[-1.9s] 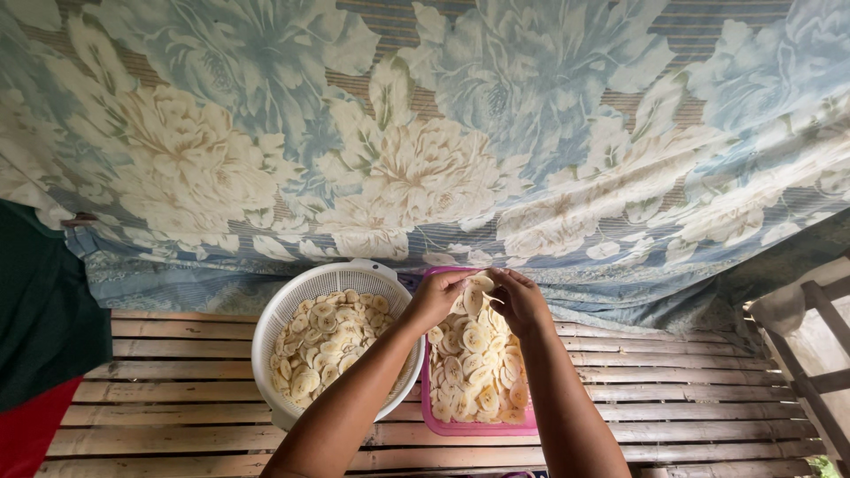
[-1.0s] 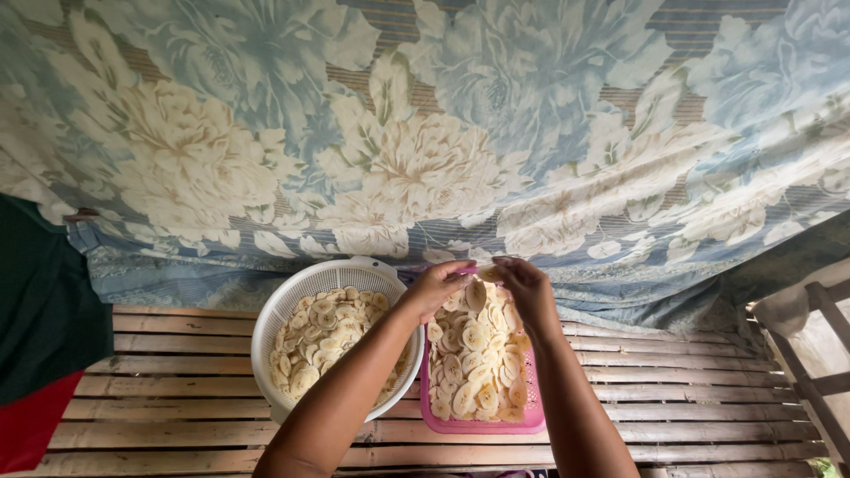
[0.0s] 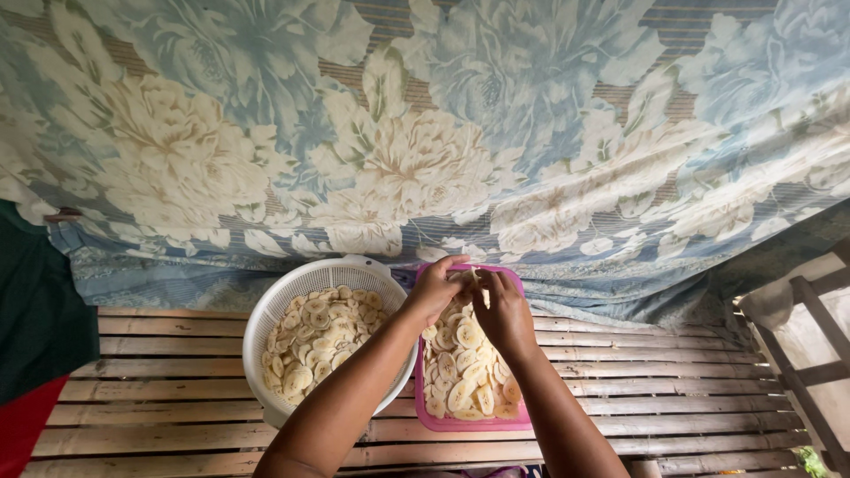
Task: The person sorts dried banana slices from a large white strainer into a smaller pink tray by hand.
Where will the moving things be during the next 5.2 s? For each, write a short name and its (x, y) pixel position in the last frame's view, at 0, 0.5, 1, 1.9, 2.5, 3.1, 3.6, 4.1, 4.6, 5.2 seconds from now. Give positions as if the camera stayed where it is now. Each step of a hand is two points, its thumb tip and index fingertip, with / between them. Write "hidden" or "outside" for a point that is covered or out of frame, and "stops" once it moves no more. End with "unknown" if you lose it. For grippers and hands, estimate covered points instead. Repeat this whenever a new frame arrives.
bunch of banana slices: (470, 279) (460, 275) (457, 276) (465, 289) (470, 286) (469, 288) (474, 302) (474, 286) (478, 292) (468, 303)
left hand: (470, 277)/(472, 258) (452, 269)/(457, 251) (448, 270)/(453, 251) (465, 280)/(467, 262) (465, 278)/(469, 260) (461, 281)/(469, 274) (471, 303)/(475, 300) (468, 290)/(474, 282) (476, 303)/(484, 265) (472, 314)/(482, 266)
right hand: (479, 290)/(481, 276) (480, 320)/(481, 313) (457, 303)/(467, 301) (474, 298)/(482, 285) (488, 307)/(494, 302) (507, 318)/(508, 316) (525, 314)/(520, 314) (483, 291)/(481, 282) (485, 303)/(492, 296) (477, 307)/(480, 298)

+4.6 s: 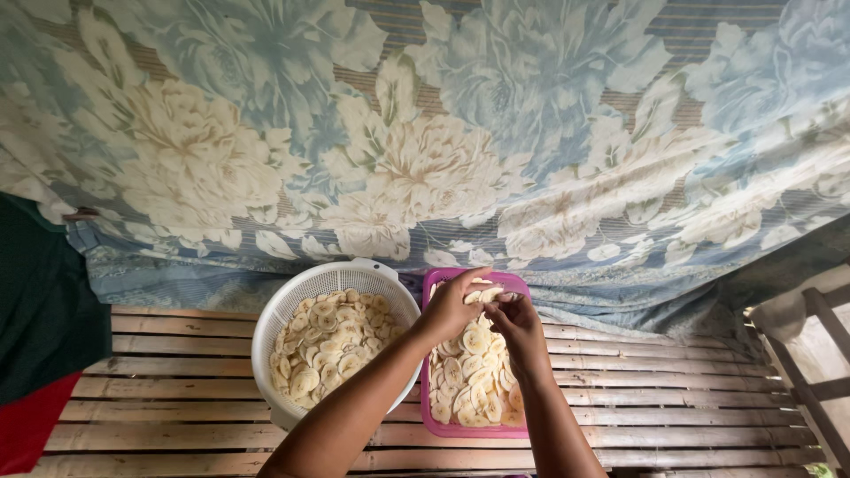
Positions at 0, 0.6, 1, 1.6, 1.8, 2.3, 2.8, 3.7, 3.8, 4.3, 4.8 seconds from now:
bunch of banana slices: (483, 295) (474, 305) (466, 288) (454, 294) (467, 292) (454, 299) (467, 304) (463, 310) (457, 307) (478, 313) (478, 322)
left hand: (481, 305)/(490, 268) (478, 316)/(488, 269) (463, 290)/(464, 257) (460, 283)/(456, 261) (464, 284)/(464, 264) (447, 295)/(458, 267) (453, 297)/(459, 272) (472, 298)/(473, 297) (475, 296)/(474, 295) (487, 317)/(487, 314) (473, 324)/(478, 285)
right hand: (490, 306)/(497, 299) (482, 310)/(486, 301) (480, 298)/(482, 290) (490, 344)/(486, 333) (492, 298)/(492, 282) (489, 329)/(486, 326) (487, 312)/(486, 303) (504, 331)/(500, 324) (500, 342)/(497, 340) (499, 327)/(499, 326) (489, 325)/(491, 324)

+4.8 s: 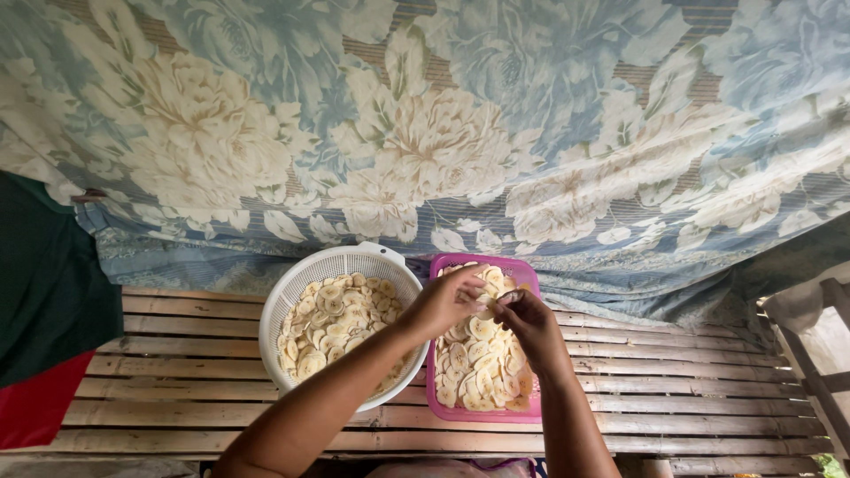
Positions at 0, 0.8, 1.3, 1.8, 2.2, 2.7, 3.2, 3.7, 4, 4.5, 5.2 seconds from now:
bunch of banana slices: hidden hidden hidden (392, 290) (399, 291) (407, 288) (449, 283) (449, 288) (453, 295) (467, 290) (456, 280)
left hand: (481, 306)/(487, 267) (376, 363)/(396, 352) (402, 332)/(404, 341) (374, 285)/(379, 268) (398, 296)/(398, 271) (413, 291)/(408, 267) (453, 294)/(460, 265) (460, 298)/(459, 281) (465, 312)/(462, 305) (471, 309)/(470, 306) (448, 297)/(453, 265)
right hand: (498, 307)/(499, 307) (493, 340)/(493, 347) (491, 340)/(490, 347) (411, 309)/(413, 292) (426, 284)/(424, 276) (430, 283)/(429, 279) (467, 283)/(466, 276) (488, 282)/(486, 269) (457, 310)/(453, 296) (483, 289)/(485, 281) (483, 286)/(490, 268)

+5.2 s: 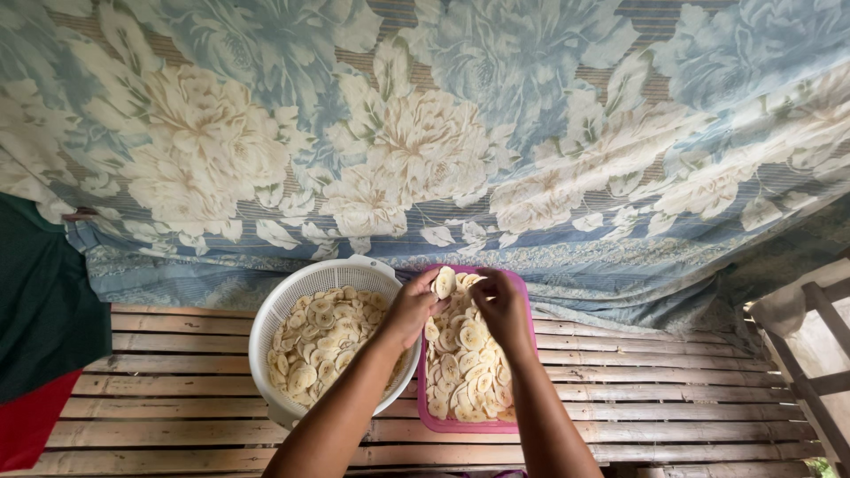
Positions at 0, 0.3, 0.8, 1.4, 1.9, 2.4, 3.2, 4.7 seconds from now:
bunch of banana slices: (445, 283) (458, 278) (448, 275) (460, 283) (458, 279) (462, 282) (468, 284) (471, 280)
left hand: (438, 298)/(442, 269) (453, 296)/(457, 271) (441, 274)/(447, 262) (457, 284)/(459, 275) (450, 281)/(453, 274) (456, 283)/(453, 272) (466, 288)/(469, 280) (460, 251)/(479, 255)
right hand: (470, 286)/(477, 269) (457, 288)/(464, 275) (492, 270)/(495, 265) (471, 283)/(472, 275) (488, 277)/(490, 260) (471, 284)/(471, 268) (494, 283)/(490, 274) (481, 287)/(484, 271)

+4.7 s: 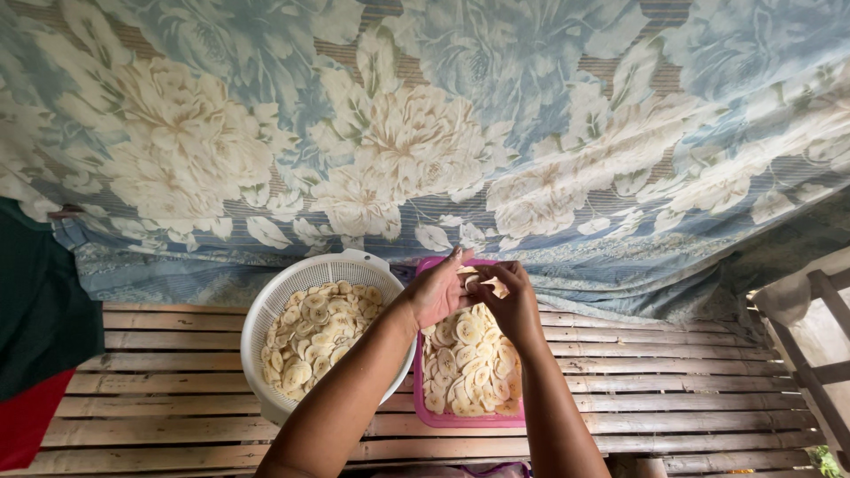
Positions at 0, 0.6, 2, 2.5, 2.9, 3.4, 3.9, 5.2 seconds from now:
bunch of banana slices: hidden hidden (451, 288) (466, 292) (477, 305) hidden hidden hidden
left hand: (457, 250)/(477, 252) (353, 362)/(362, 329) (440, 284)/(443, 280) (457, 291)/(458, 289) (471, 310)/(469, 306) (382, 285)/(390, 274) (338, 303)/(325, 294) (407, 291)/(416, 266)
right hand: (479, 287)/(482, 270) (517, 305)/(519, 292) (486, 292)/(480, 288) (486, 297)/(485, 292) (491, 313)/(492, 310) (486, 323)/(491, 314) (484, 332)/(483, 322) (417, 314)/(415, 294)

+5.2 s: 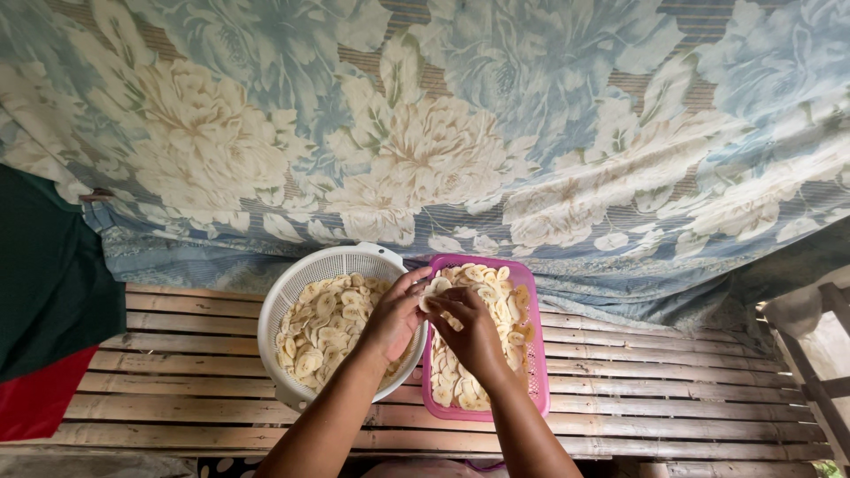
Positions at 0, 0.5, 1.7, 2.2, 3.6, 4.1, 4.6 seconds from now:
bunch of banana slices: (434, 295) (445, 275) (472, 275) (464, 267) (459, 287) (465, 288) (480, 295)
left hand: (420, 295)/(429, 269) (437, 280)/(439, 248) (468, 288)/(467, 250) (462, 266)/(456, 238) (459, 281)/(456, 259) (463, 281)/(460, 265) (477, 293)/(478, 288)
right hand: (430, 320)/(429, 299) (447, 288)/(448, 278) (481, 278)/(489, 261) (524, 293)/(519, 286) (508, 307)/(506, 305) (470, 313)/(478, 303) (492, 290)/(488, 292)

